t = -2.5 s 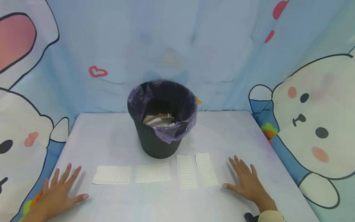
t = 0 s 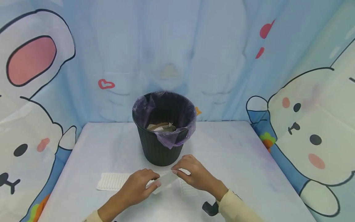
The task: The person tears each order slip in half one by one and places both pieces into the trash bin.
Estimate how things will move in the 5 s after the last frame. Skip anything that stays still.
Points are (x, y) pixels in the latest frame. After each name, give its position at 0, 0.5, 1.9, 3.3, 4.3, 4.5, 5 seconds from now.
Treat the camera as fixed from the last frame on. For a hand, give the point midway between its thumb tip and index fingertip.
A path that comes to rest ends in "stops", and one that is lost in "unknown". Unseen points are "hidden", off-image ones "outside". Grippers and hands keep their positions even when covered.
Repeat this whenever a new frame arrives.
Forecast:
white lined order slip: (165, 181) (160, 185) (155, 189) stops
left hand: (170, 179) (167, 179) (163, 179) stops
right hand: (183, 170) (181, 174) (168, 179) stops

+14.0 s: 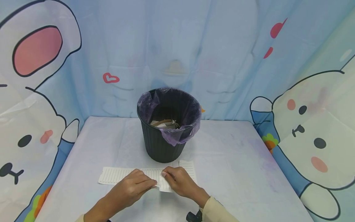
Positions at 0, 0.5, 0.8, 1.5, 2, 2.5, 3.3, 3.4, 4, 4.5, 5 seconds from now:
white lined order slip: (163, 184) (163, 184) (164, 184) (171, 180) (186, 156) (191, 116) (179, 127) (179, 127) hidden hidden hidden
torn half of a white order slip: hidden hidden hidden (152, 184) (147, 145) (150, 115) (154, 114) (156, 118) hidden hidden hidden
left hand: (166, 183) (165, 183) (165, 183) (165, 178) (158, 141) (160, 110) (166, 107) (166, 107) (161, 111) (137, 128) (135, 169)
right hand: (172, 173) (172, 172) (172, 173) (179, 168) (193, 145) (197, 106) (190, 106) (191, 106) (197, 107) (228, 126) (223, 157)

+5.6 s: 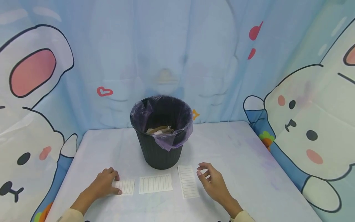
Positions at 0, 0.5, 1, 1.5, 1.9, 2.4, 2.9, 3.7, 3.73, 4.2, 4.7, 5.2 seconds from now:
white lined order slip: (121, 187) (117, 187) (121, 193) (137, 201) (139, 200) (141, 200) (145, 197) (147, 196) stops
left hand: (132, 185) (132, 181) (140, 180) (157, 189) (161, 189) (161, 191) (159, 186) (160, 184) stops
right hand: (207, 166) (202, 165) (183, 171) (160, 180) (159, 184) (161, 185) (163, 184) (165, 182) stops

